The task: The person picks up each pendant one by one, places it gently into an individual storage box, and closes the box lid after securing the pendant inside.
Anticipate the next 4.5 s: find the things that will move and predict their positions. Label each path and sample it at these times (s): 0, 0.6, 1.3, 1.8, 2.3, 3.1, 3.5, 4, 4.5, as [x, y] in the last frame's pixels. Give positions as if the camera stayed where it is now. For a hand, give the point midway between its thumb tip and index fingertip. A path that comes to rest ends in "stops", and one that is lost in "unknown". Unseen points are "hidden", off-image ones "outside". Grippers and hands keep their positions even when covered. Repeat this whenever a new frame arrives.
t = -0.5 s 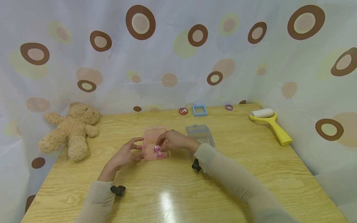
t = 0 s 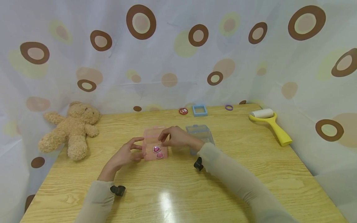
right hand: [166, 142] [169, 132] [168, 132] [169, 128] [169, 123] [169, 130] [168, 138] [169, 142] [169, 142]

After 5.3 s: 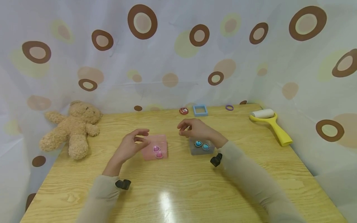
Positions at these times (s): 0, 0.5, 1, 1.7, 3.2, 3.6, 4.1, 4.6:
left hand: [155, 135] [177, 135] [195, 139] stops
right hand: [183, 130] [198, 123] [209, 121] [211, 125] [215, 119] [215, 129] [215, 134] [214, 136]

